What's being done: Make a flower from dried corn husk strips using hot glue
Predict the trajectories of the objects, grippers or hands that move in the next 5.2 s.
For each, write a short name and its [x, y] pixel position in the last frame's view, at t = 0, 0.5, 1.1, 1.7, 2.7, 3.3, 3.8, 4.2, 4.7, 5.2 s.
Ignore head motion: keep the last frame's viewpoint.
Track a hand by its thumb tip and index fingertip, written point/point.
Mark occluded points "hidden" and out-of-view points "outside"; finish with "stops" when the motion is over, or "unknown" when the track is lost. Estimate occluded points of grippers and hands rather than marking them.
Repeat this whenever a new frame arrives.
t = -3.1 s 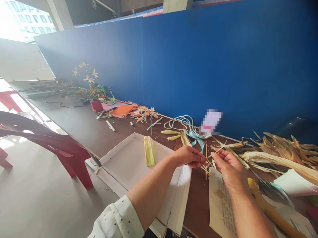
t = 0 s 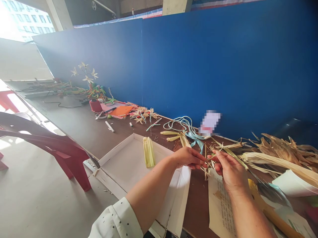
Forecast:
small bundle of thin corn husk strips: [209, 158] [208, 157] [207, 156] [207, 157] [195, 154] [193, 152] [194, 153] [195, 154] stops
thin binding strand: hidden hidden hidden hidden hidden hidden hidden hidden [205, 168] [208, 159]
left hand: [206, 164]/[208, 161] [205, 162]/[206, 159] [205, 160]/[206, 157] [206, 159]/[206, 157] [196, 152]/[196, 154] [190, 146]/[190, 148] [194, 149]/[195, 151] [194, 150]/[195, 152] [194, 150]/[195, 153] [197, 149]/[198, 152]
right hand: [215, 150]/[213, 151] [214, 156]/[212, 149] [209, 156]/[207, 152] [209, 155]/[209, 155] [207, 162]/[208, 162] [209, 167]/[209, 167] [214, 166]/[214, 164] [214, 164]/[214, 167] [203, 166]/[208, 172] [210, 156]/[209, 159]

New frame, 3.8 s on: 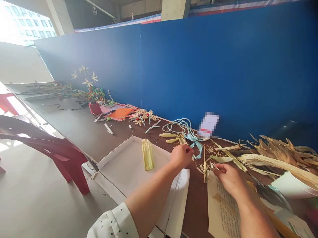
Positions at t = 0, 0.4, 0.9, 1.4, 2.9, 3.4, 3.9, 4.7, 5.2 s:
thin binding strand: hidden hidden [204, 171] [207, 161] [198, 165] stops
left hand: [192, 151]/[193, 153] [193, 152]/[194, 154] [193, 152]/[194, 155] [195, 151]/[197, 154] [201, 146]/[203, 150] [200, 147]/[198, 152] [199, 146]/[198, 150] [199, 147]/[195, 152] [198, 147]/[188, 152]
right hand: [213, 168]/[213, 166] [213, 166]/[213, 169] [202, 168]/[207, 175] [209, 158]/[208, 161] [200, 166]/[197, 166] [198, 167]/[198, 168] [197, 167]/[203, 170] [195, 168]/[196, 168] [200, 164]/[197, 165]

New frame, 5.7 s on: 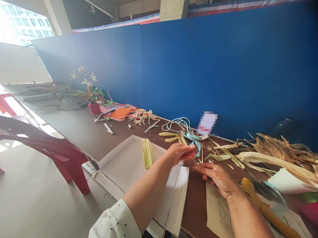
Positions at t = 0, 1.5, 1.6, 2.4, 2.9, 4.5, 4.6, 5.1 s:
left hand: [195, 146]/[192, 150] [197, 145]/[191, 148] [197, 145]/[191, 148] [200, 147]/[193, 149] [205, 152]/[196, 153] [198, 144]/[192, 148] [198, 144]/[192, 148] [194, 146]/[193, 148]
right hand: [195, 166]/[195, 168] [202, 155]/[203, 158] [211, 151]/[210, 154] [198, 159]/[198, 159] [205, 156]/[201, 154] [200, 156]/[199, 155] stops

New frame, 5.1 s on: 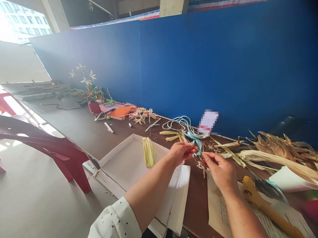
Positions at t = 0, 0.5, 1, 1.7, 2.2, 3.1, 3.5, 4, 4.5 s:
left hand: [195, 144]/[194, 146] [196, 140]/[193, 153] [198, 145]/[195, 154] [195, 156]/[195, 156] [195, 159]/[196, 157] [200, 157]/[204, 153] [202, 159]/[203, 154] [203, 157]/[202, 157] [200, 156]/[200, 156]

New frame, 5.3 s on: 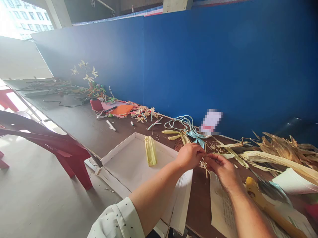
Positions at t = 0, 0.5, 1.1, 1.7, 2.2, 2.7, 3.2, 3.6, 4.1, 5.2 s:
left hand: [204, 154]/[206, 155] [202, 149]/[203, 146] [205, 154]/[205, 155] [203, 153]/[202, 152] [205, 154]/[205, 155] [208, 155]/[208, 155] [204, 155]/[205, 154] [206, 156]/[206, 157] [202, 153]/[204, 153] [206, 151]/[205, 151]

